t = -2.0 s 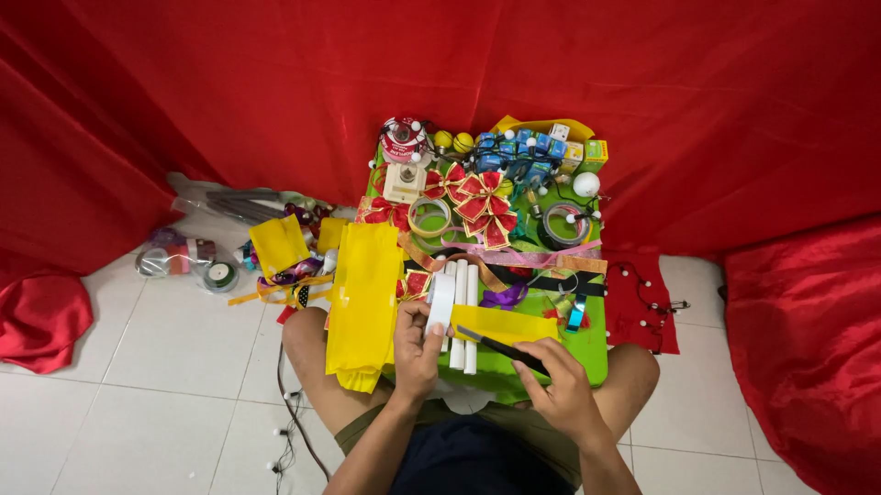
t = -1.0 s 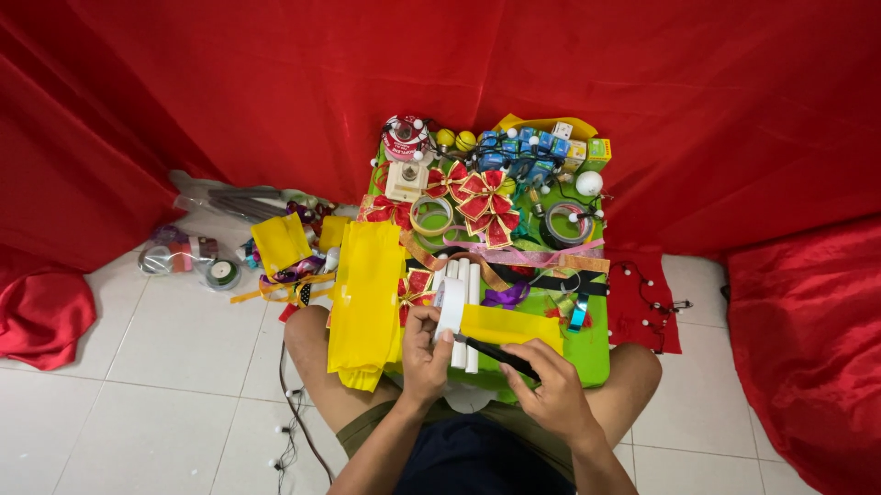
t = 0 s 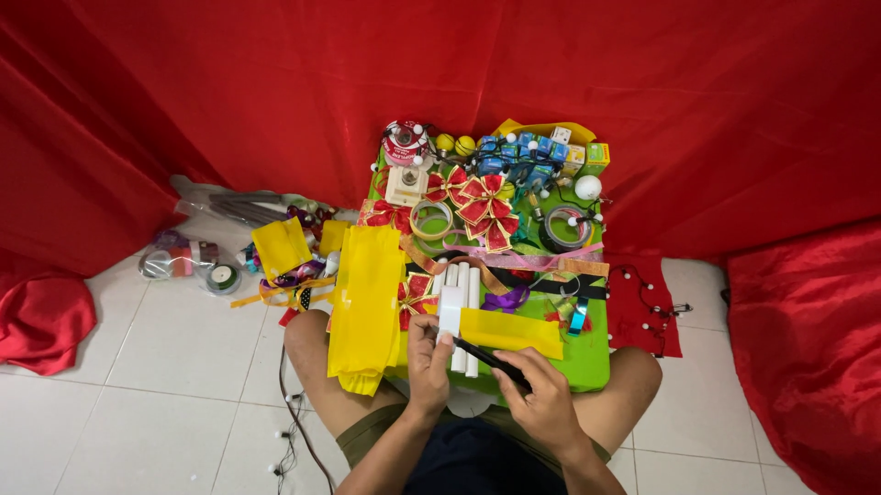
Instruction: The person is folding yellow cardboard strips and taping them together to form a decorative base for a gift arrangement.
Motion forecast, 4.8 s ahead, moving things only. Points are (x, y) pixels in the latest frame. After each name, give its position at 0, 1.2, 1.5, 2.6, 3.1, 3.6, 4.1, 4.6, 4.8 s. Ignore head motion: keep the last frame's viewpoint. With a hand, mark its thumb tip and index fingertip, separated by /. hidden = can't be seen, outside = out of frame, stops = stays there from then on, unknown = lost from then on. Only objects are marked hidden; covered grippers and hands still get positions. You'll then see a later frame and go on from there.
white tape roll: (449, 312) (405, 310) (406, 315) (499, 362) (601, 355) (572, 290) (442, 227) (423, 226) (427, 224)
black utility knife: (487, 359) (598, 345) (617, 339) (597, 338) stops
small white tape piece: hidden hidden hidden hidden (469, 347) (454, 349) (420, 349) (404, 353) (416, 342)
left hand: (448, 335)/(442, 330) (409, 332)/(399, 320) (411, 331)/(401, 323) (490, 360)/(497, 360) (471, 347)/(482, 344) (455, 351)/(464, 345) (420, 350)/(430, 342) (402, 355)/(413, 346) (415, 345)/(417, 335)
right hand: (494, 373)/(494, 352) (592, 361)/(604, 351) (619, 358)/(614, 354) (513, 383)/(515, 341) (629, 356)/(632, 347) (595, 293)/(600, 283) (458, 220)/(465, 217) (436, 220)/(437, 214) (431, 279)/(430, 266)

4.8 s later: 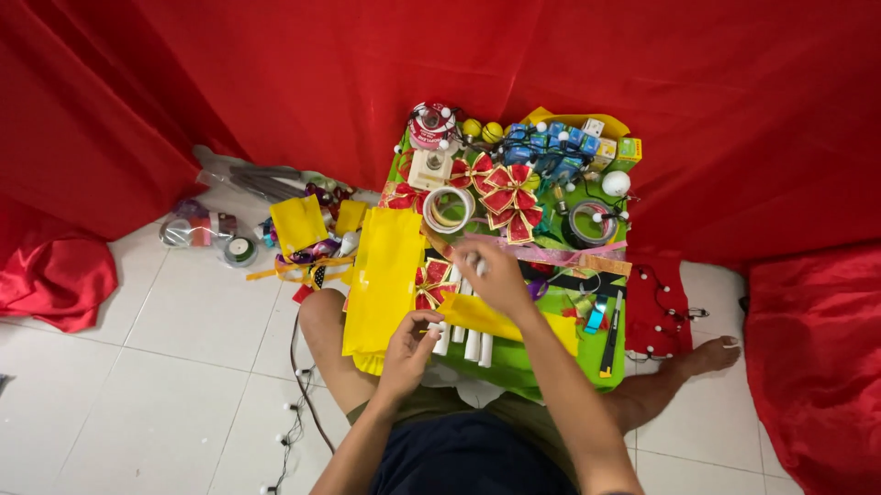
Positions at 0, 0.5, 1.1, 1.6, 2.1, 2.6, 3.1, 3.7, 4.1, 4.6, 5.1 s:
folded yellow strip: (501, 322) (501, 322) (501, 322) (505, 321) (538, 290) (489, 314) (480, 316) (474, 310) (449, 284) (445, 274) (450, 281)
small white tape piece: (436, 326) (496, 337) (545, 344) (598, 355) (659, 360) hidden hidden hidden hidden hidden hidden
left hand: (435, 329)/(438, 319) (495, 341)/(492, 325) (509, 362)/(512, 340) (516, 330)/(523, 333) (545, 324)/(543, 300) (502, 321)/(505, 295) (483, 313)/(490, 293) (467, 305)/(476, 287) (445, 278)/(446, 262) (441, 275)/(442, 255) (444, 274)/(449, 254)
right hand: (456, 263)/(455, 251) (507, 343)/(500, 333) (553, 349)/(547, 345) (604, 365)/(602, 362) (660, 372)/(660, 371) (552, 340)/(533, 337) (542, 335)/(511, 324) (527, 326)/(499, 318) (525, 355)/(502, 352) (526, 344)/(503, 332) (530, 346)/(511, 349)

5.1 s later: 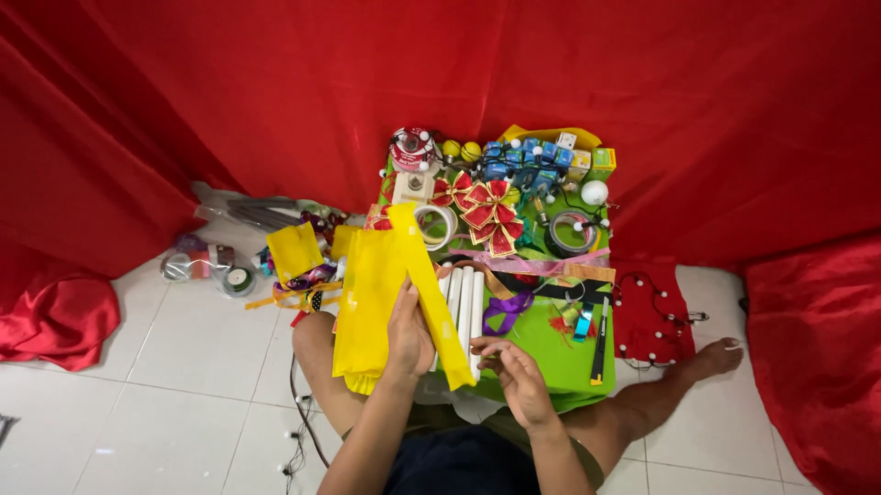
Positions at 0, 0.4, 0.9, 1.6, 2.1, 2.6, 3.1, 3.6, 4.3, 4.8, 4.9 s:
folded yellow strip: (429, 296) (458, 338) (475, 352) (554, 379) (546, 362) (548, 353) (541, 353) stops
small white tape piece: hidden hidden hidden (620, 373) (605, 394) (590, 414) (575, 435) stops
left hand: (414, 288)/(421, 268) (453, 323)/(484, 314) (471, 342)/(490, 330) (455, 336)/(454, 326) (464, 384)/(474, 345) (503, 382)/(520, 372) (516, 370)/(531, 363) (511, 370)/(528, 363) (513, 374)/(523, 364) stops
right hand: (501, 353)/(483, 358) (525, 345)/(496, 346) (523, 350)/(491, 338) (620, 385)/(584, 362) (607, 379)/(576, 356) (593, 373)/(570, 356) (573, 381)/(560, 370) (548, 381)/(556, 365) (547, 373)/(548, 362) stops

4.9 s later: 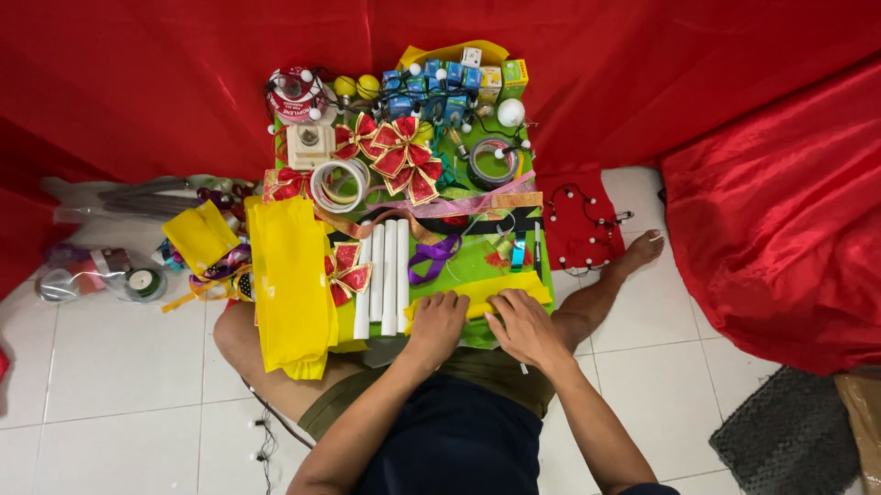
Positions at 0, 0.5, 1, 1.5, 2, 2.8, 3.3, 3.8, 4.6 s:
small white tape piece: (523, 368) (523, 367) (524, 368) (527, 365) (523, 366) (526, 364) (537, 321) hidden hidden
right hand: (486, 315)/(489, 302) (493, 311)/(490, 297) (512, 303)/(512, 292) (526, 365)/(524, 357) (518, 373)/(527, 369) (528, 369)/(529, 365) (537, 329)/(540, 326) (484, 306)/(483, 294) (480, 312)/(496, 303)

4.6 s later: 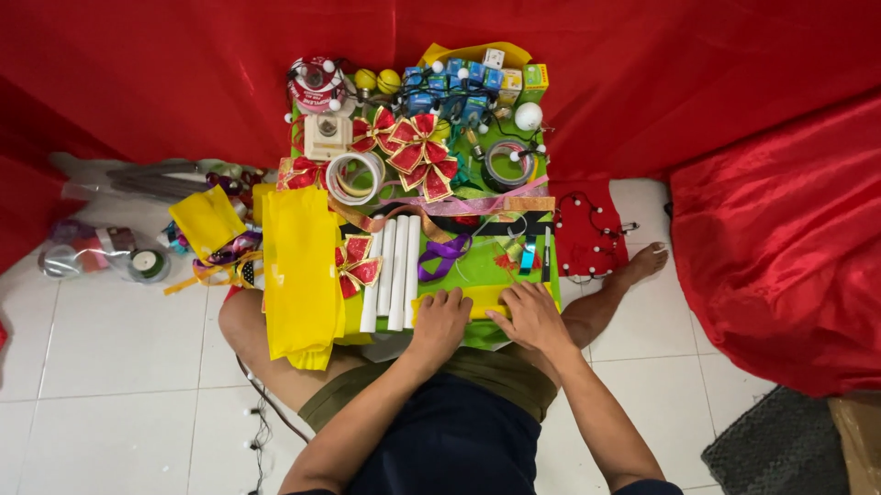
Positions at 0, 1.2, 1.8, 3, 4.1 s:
right hand: (489, 312)/(504, 304) (490, 290)/(492, 289) (489, 292)/(492, 289) (486, 292)/(488, 293) (500, 303)/(479, 281)

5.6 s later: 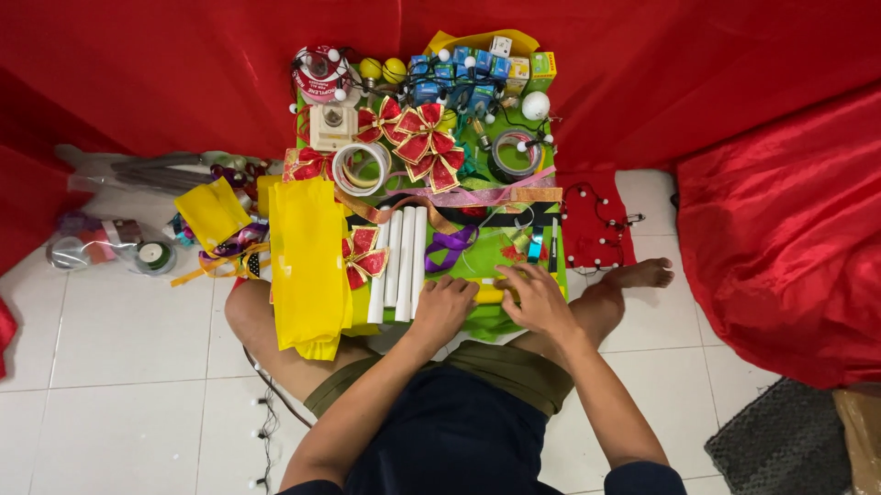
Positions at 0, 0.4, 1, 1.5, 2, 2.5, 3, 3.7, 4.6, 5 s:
folded yellow strip: (490, 292) (488, 292) (489, 292) (495, 294) (438, 303) (405, 320) (401, 316) (404, 323) (397, 318) (394, 318)
small white tape piece: (487, 282) (489, 283) (491, 285) (494, 287) (450, 293) (429, 305) (425, 303) stops
left hand: (472, 303)/(474, 292) (474, 302)/(477, 289) (473, 303)/(474, 292) (479, 350)/(479, 351) (442, 308)/(449, 320) (411, 330)/(426, 296) (405, 317)/(423, 319) (410, 327)/(423, 338) (402, 319)/(420, 321) (399, 317)/(417, 320)
right hand: (509, 292)/(494, 268) (492, 298)/(480, 272) (495, 306)/(480, 282) (505, 305)/(497, 292) (452, 325)/(450, 313) (452, 316)/(451, 293) (421, 317)/(421, 315) (419, 316)/(420, 319) (428, 310)/(417, 307) (421, 317)/(421, 315)

